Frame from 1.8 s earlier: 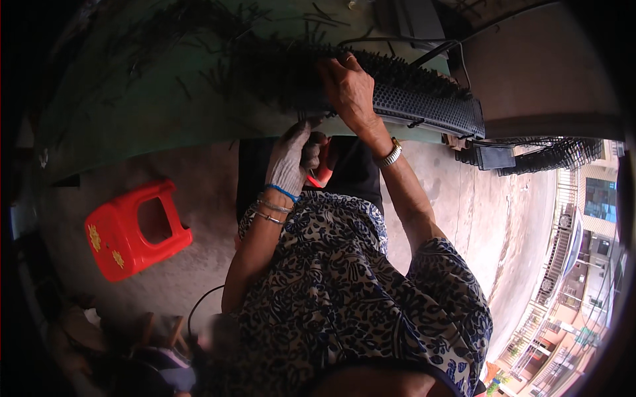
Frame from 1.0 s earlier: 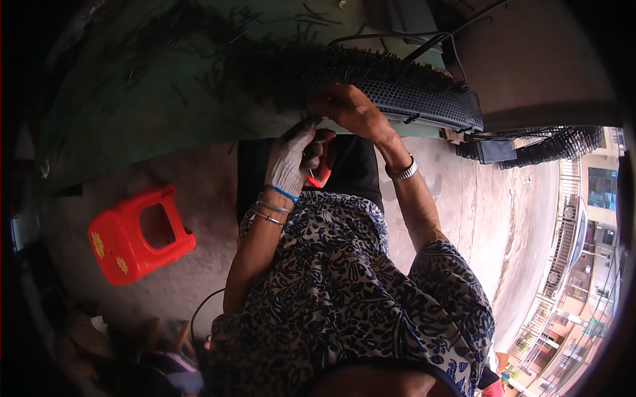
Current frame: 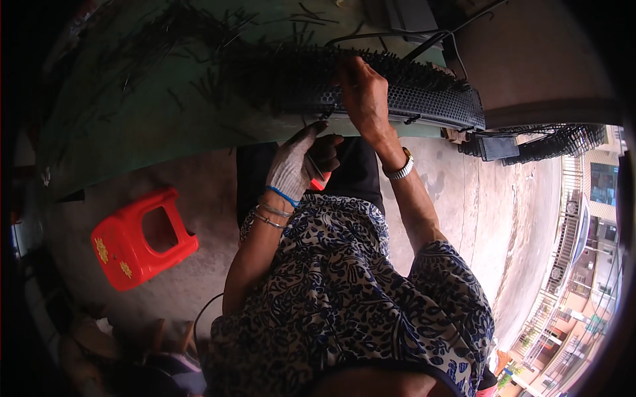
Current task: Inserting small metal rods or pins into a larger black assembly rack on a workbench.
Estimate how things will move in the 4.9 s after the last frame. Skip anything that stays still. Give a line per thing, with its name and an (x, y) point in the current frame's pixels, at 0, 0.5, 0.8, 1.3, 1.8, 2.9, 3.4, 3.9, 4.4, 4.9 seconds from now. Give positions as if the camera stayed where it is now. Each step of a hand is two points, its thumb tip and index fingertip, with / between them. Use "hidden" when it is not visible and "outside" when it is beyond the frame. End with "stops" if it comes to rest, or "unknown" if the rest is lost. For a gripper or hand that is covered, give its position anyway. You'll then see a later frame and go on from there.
left hand: (312, 125)/(325, 125) (314, 127)/(327, 127) (318, 129)/(331, 129) (324, 133)/(337, 130) (322, 129)/(337, 129) (337, 129)/(342, 130) (298, 138)/(307, 137) (252, 114)/(264, 111) (276, 118)/(271, 110) (198, 79)/(197, 77)
right hand: (341, 68)/(341, 65) (324, 73)/(324, 67) (322, 67)/(321, 60) (331, 87)/(330, 74) (353, 70)/(355, 71) (336, 109)/(333, 106) (349, 79)/(350, 76) (274, 48)/(281, 39) (272, 90)/(249, 71) (210, 53)/(220, 36)

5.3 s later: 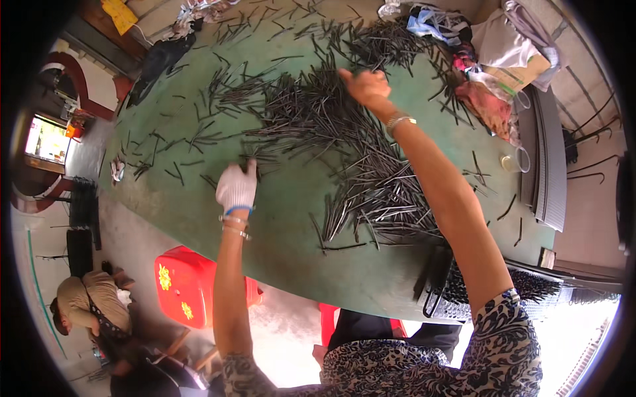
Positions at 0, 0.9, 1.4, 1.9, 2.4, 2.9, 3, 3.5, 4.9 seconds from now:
bundle of thin black metal rods: hidden (334, 142) (344, 172) (353, 176) (300, 176) (304, 197) (327, 195) (356, 202) (354, 218)
left hand: (254, 156)/(239, 171) (329, 118)/(345, 119) (324, 143)/(337, 138) (330, 141)/(341, 141) (289, 146)/(297, 147) (319, 189)/(319, 187) (348, 196)/(344, 195) (352, 201)/(361, 185) (351, 193)/(369, 186)
right hand: (336, 71)/(363, 76) (335, 138)/(343, 131) (352, 200)/(371, 141) (375, 201)/(377, 193) (384, 201)/(392, 184) (362, 206)/(351, 178) (363, 208)/(364, 169) (336, 222)/(349, 205) (341, 186)/(364, 176)

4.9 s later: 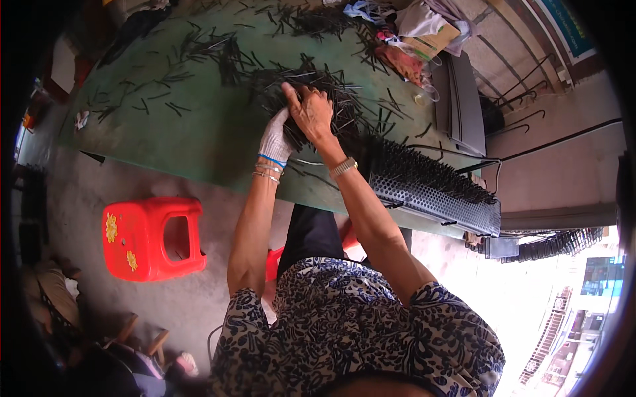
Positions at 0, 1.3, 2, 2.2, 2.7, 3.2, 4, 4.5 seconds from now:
bundle of thin black metal rods: (290, 123) (285, 132) (278, 138) (289, 141) (291, 143) (267, 131) (333, 206) (349, 216)
left hand: (288, 102)/(302, 99) (260, 111)/(287, 109) (274, 118)/(274, 122) (285, 120)/(292, 119) (281, 115)/(284, 119) (285, 122)/(281, 123) (346, 203)/(353, 206) (360, 224)/(361, 227)
right hand: (282, 90)/(298, 93) (292, 126)/(299, 120) (324, 176)/(328, 171) (322, 136)/(332, 132) (309, 162)/(310, 163) (364, 190)/(364, 190) (398, 182)/(407, 177) (396, 174)/(403, 171)

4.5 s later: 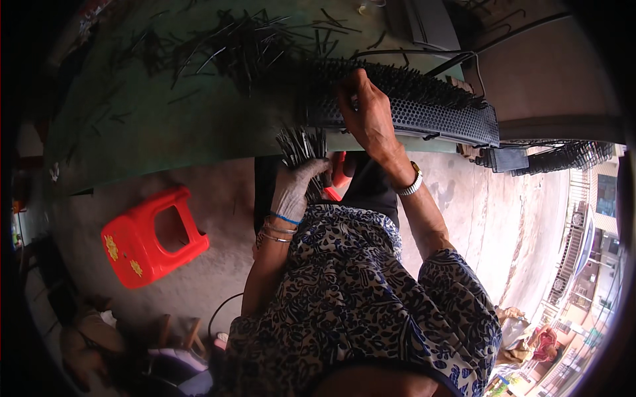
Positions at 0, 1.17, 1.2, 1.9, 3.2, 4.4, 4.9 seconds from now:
bundle of thin black metal rods: (304, 155) (324, 160) (323, 159) (326, 163) (329, 158) (320, 156) (315, 154)
left hand: (319, 160)/(323, 163) (339, 173)/(337, 164) (339, 172)/(337, 163) (344, 177)/(343, 169) (343, 172)/(341, 165) (336, 166)/(341, 166) (329, 155)/(339, 158)
right hand: (342, 93)/(347, 87) (335, 123)/(334, 118) (336, 120)/(335, 117) (349, 83)/(349, 81) (365, 85)/(367, 84) (360, 90)/(362, 89) (344, 120)/(350, 114)

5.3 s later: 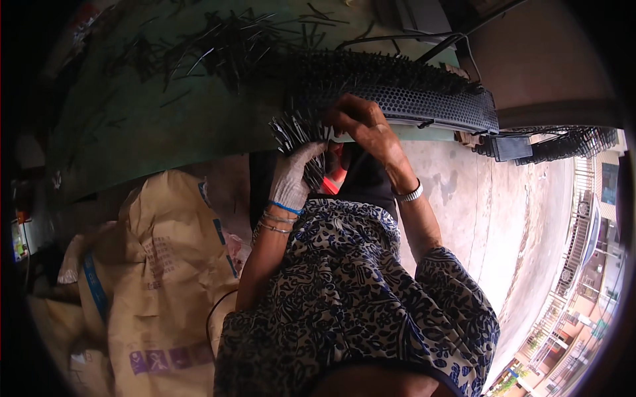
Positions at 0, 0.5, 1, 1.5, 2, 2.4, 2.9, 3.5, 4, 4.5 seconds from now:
bundle of thin black metal rods: (303, 145) (323, 143) (339, 157) (341, 159) (336, 155) (328, 153) (325, 152) (318, 150) stops
left hand: (315, 142)/(326, 142) (332, 136)/(344, 136) (349, 151)/(358, 151) (353, 156)/(359, 155) (351, 154)/(357, 152) (342, 144)/(348, 144) (337, 146)/(347, 145) (332, 150)/(340, 148) stops
right hand: (331, 116)/(330, 117) (369, 81)/(373, 79) (369, 103)/(371, 98) (361, 108)/(363, 103) (360, 138)/(360, 138) (372, 112)/(372, 113) (377, 83)/(380, 82) (369, 82)/(371, 79) (348, 92)/(348, 85) (355, 102)/(357, 93)

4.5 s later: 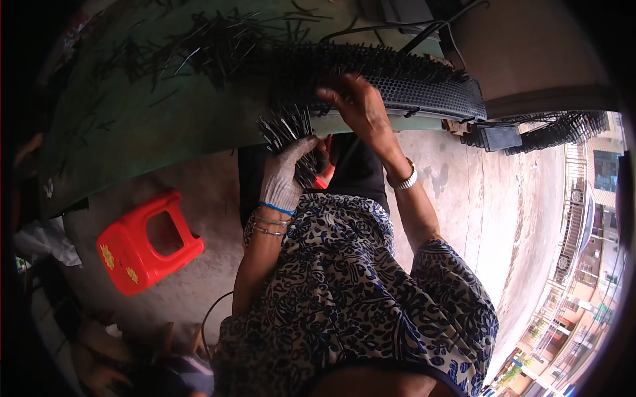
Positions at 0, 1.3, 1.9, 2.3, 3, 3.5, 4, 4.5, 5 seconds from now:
bundle of thin black metal rods: (292, 140) (301, 135) (301, 137) (298, 137) (304, 138) stops
left hand: (311, 138)/(317, 136) (316, 127)/(321, 124) (316, 129)/(322, 131) (311, 130)/(317, 129) (323, 133)/(329, 135) (321, 128)/(325, 130) (317, 126)/(321, 128) (321, 128)/(327, 133) (320, 126)/(327, 127)
right hand: (329, 87)/(331, 78) (366, 59)/(363, 57) (358, 63)/(356, 61) (341, 70)/(335, 56) (337, 70)/(336, 57) (335, 101)/(331, 98) (341, 69)/(341, 64) (330, 109)/(330, 105) (355, 72)/(354, 67)

